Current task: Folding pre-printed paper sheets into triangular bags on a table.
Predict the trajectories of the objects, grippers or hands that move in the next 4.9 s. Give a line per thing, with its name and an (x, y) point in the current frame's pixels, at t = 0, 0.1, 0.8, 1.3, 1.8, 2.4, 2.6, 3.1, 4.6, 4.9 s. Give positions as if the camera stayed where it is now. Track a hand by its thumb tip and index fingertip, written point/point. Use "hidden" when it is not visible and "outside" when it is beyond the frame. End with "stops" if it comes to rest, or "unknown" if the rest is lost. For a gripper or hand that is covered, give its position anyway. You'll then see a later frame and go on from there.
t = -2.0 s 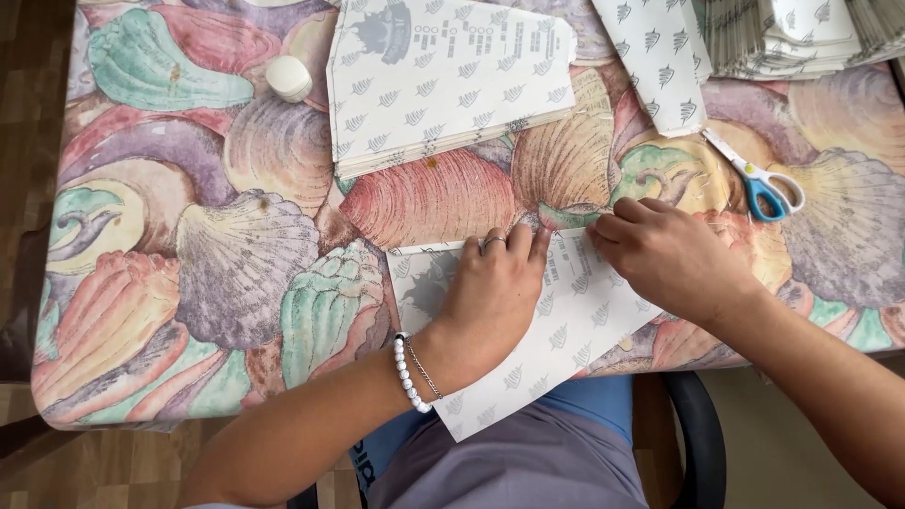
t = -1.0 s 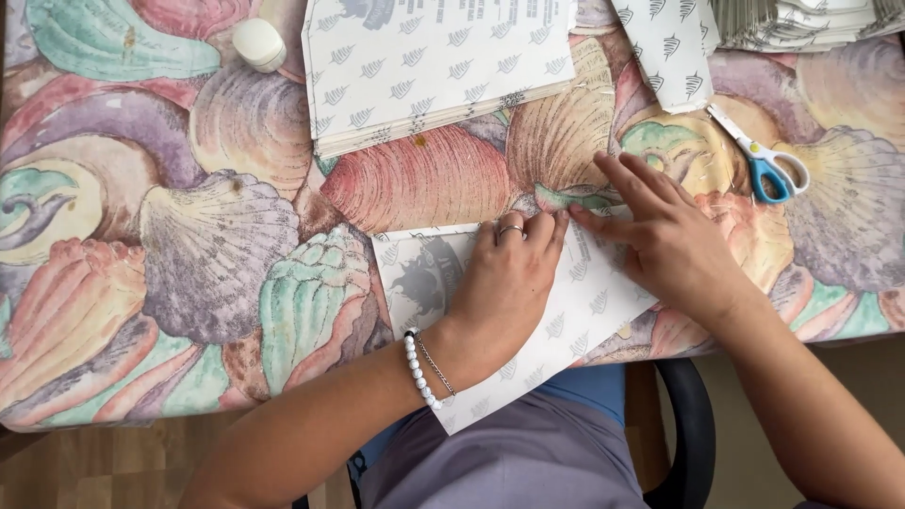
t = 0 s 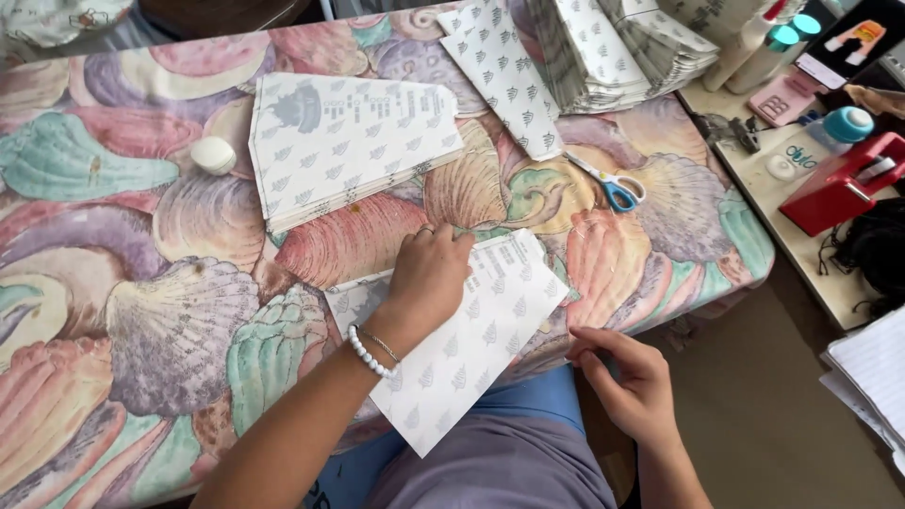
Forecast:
white leaf-print paper bag sheet: (455, 328) (466, 333) (497, 232) (494, 258) (513, 302) (463, 273) (468, 282) (482, 276) (478, 281) (471, 282)
left hand: (460, 262)/(467, 242) (463, 266)/(462, 245) (416, 257)/(421, 237) (413, 311)/(403, 269) (415, 288)/(416, 257) (361, 291)/(369, 280) (370, 310)/(378, 295) (391, 348)/(395, 339) (378, 355)/(390, 352) (373, 360)/(394, 349)
right hand: (586, 352)/(572, 333) (582, 342)/(568, 320) (534, 274)/(581, 190) (535, 281)/(554, 235) (484, 273)/(428, 247) (439, 390)/(422, 362) (435, 380)/(419, 351) (444, 376)/(433, 357) (473, 321)/(455, 322) (496, 313)/(478, 301)

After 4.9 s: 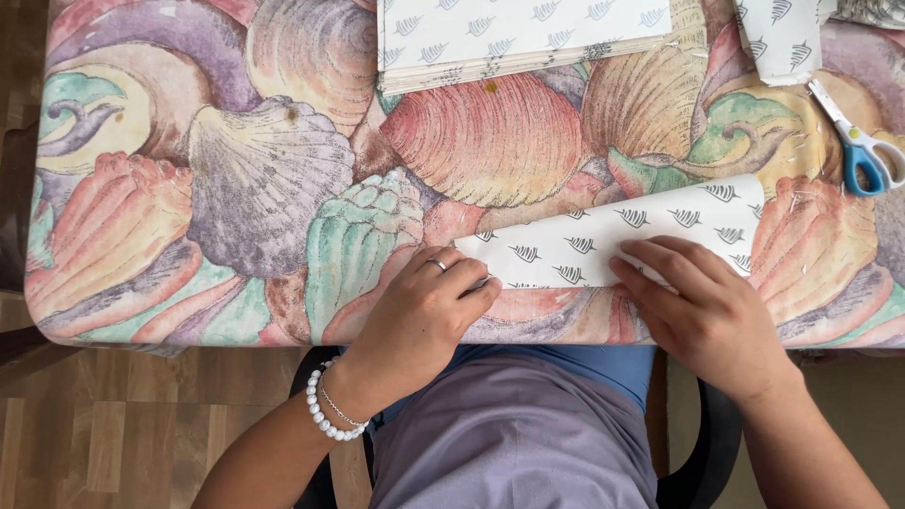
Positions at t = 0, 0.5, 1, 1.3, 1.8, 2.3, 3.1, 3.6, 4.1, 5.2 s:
left hand: (463, 293)/(489, 287) (477, 294)/(498, 286) (485, 292)/(497, 288) (489, 294)/(504, 287) (483, 296)/(504, 289) (489, 294)/(497, 282) (477, 289)/(490, 303) (492, 290)/(501, 294) (484, 288)/(496, 293) (495, 289)/(512, 289)
right hand: (629, 284)/(612, 263) (622, 288)/(601, 277) (679, 291)/(655, 275) (675, 292)/(657, 279) (691, 296)/(662, 278) (688, 296)/(661, 278) (671, 293)/(661, 281) (539, 286)/(529, 225) (709, 199)/(700, 178) (719, 286)/(689, 276)

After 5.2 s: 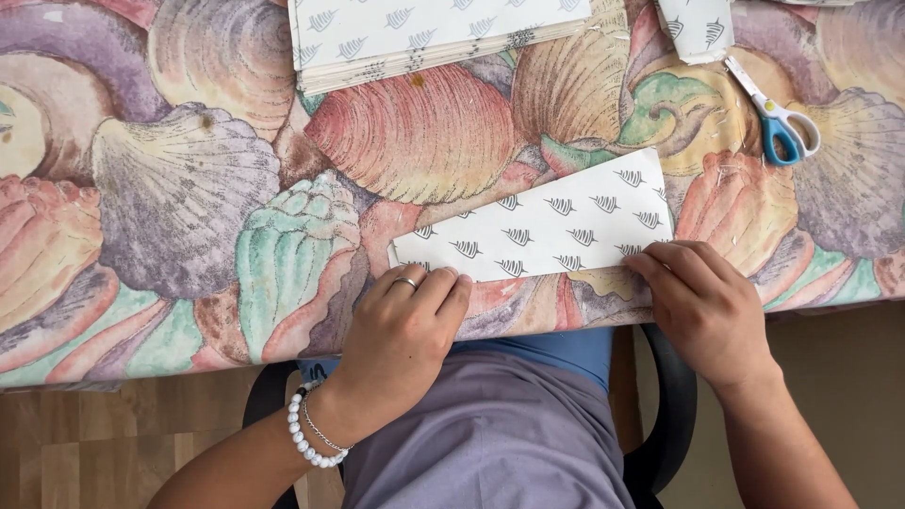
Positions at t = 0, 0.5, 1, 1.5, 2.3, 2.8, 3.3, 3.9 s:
white leaf-print paper bag sheet: (552, 226) (544, 227) (541, 230) (546, 228) (555, 225) (550, 224) (563, 202) (558, 219)
left hand: (442, 287)/(460, 285) (443, 291)/(453, 297) (445, 287)/(453, 290) (434, 295)/(457, 295) (426, 295)/(468, 276) (418, 293)/(468, 241) (448, 291)/(471, 246) (437, 293)/(482, 257)
right hand: (660, 263)/(633, 257) (613, 265)/(611, 247) (571, 204)/(566, 179) (592, 270)/(588, 239) (604, 270)/(569, 267) (598, 272)/(568, 264) (501, 260)/(488, 199) (621, 264)/(590, 256)

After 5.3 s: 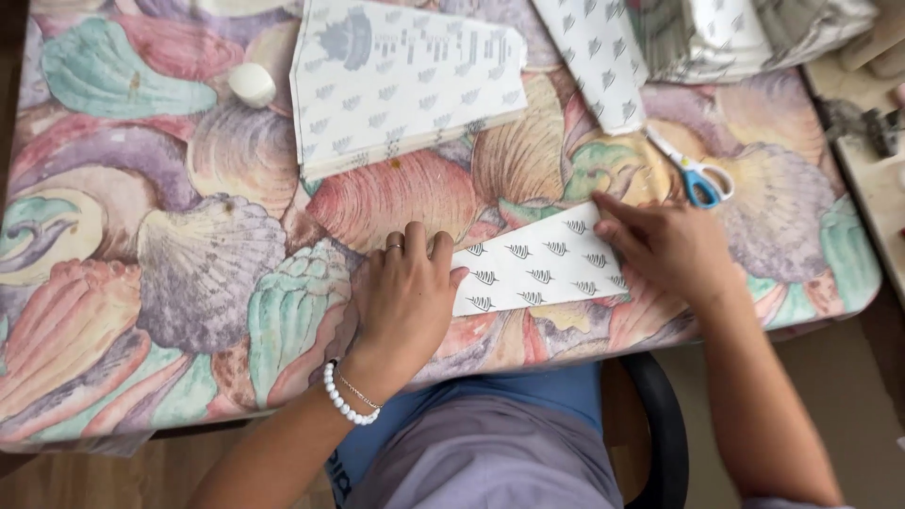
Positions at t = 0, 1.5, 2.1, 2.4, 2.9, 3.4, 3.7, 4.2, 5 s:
white leaf-print paper bag sheet: (534, 264) (585, 39) stops
few white printed paper sheets: (403, 78) (356, 42) (369, 52) (371, 60) (362, 52) (379, 57) (384, 56) (397, 57) (395, 62)
left hand: (462, 279)/(443, 250) (308, 103)/(299, 75) (354, 141)/(350, 115) (361, 157)/(361, 143) (345, 128)/(328, 100) (359, 155)/(359, 136) (353, 161)/(359, 152) (351, 138)/(357, 134) (357, 131)/(340, 99)
right hand: (609, 232)/(602, 200) (407, 124)/(388, 126) (421, 93)/(424, 79) (425, 92)/(409, 111) (396, 124)/(401, 121) (406, 102)/(408, 92) (410, 106)/(407, 96) (394, 140)/(394, 122) (399, 110)/(404, 107)

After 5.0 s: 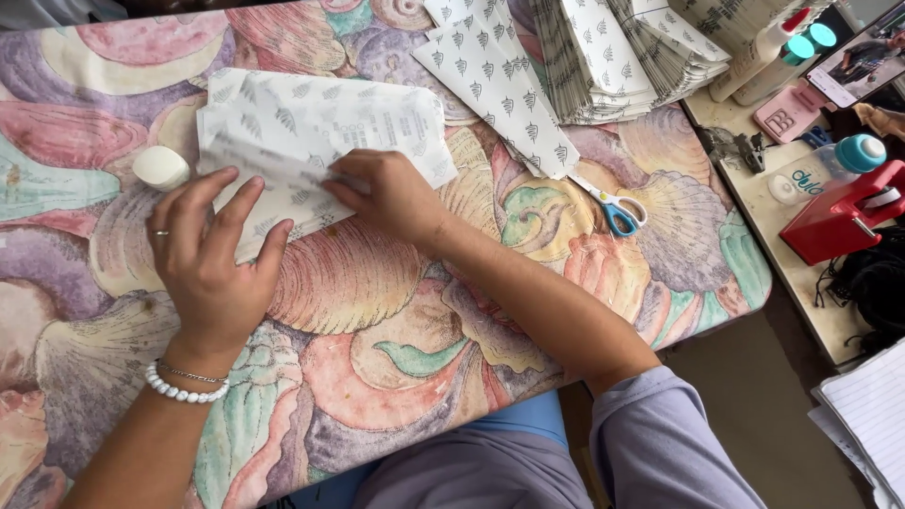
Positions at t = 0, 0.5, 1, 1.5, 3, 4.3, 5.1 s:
few white printed paper sheets: (314, 141) (383, 211) (385, 345) (406, 309) (405, 307) (403, 312) (408, 305)
left hand: (283, 210)/(261, 185) (264, 252)/(328, 249) (319, 324)/(322, 291) (311, 337)/(284, 273) (289, 371)/(290, 353) (271, 343)/(284, 332) (271, 359)/(274, 336)
right hand: (325, 182)/(330, 177) (449, 278)/(464, 278) (491, 351)/(522, 280) (516, 302)/(564, 233) (511, 305)/(532, 276) (525, 301)/(537, 254) (517, 292)/(553, 241)

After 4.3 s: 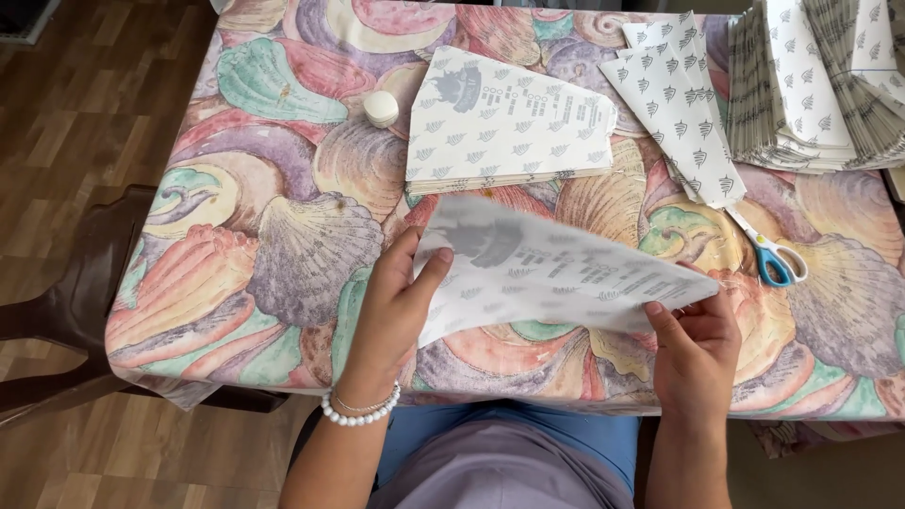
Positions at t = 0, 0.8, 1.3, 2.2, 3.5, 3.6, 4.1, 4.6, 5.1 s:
few white printed paper sheets: (544, 271) (549, 269) (551, 260) (550, 259) (541, 330) stops
left hand: (448, 249)/(455, 247) (442, 262)/(444, 249) (442, 261)/(455, 257) (457, 261)/(459, 245) (449, 327)/(447, 317) (444, 302)/(434, 266) (470, 251)/(478, 246) (456, 246)/(465, 255) (456, 248)/(460, 260)
right hand: (655, 306)/(680, 269) (646, 299)/(700, 262) (647, 299)/(693, 263) (644, 297)/(685, 263) (599, 254)/(595, 261) (571, 251)/(567, 253) (539, 250)/(537, 246) (537, 255)/(539, 252) (545, 262)/(544, 261)

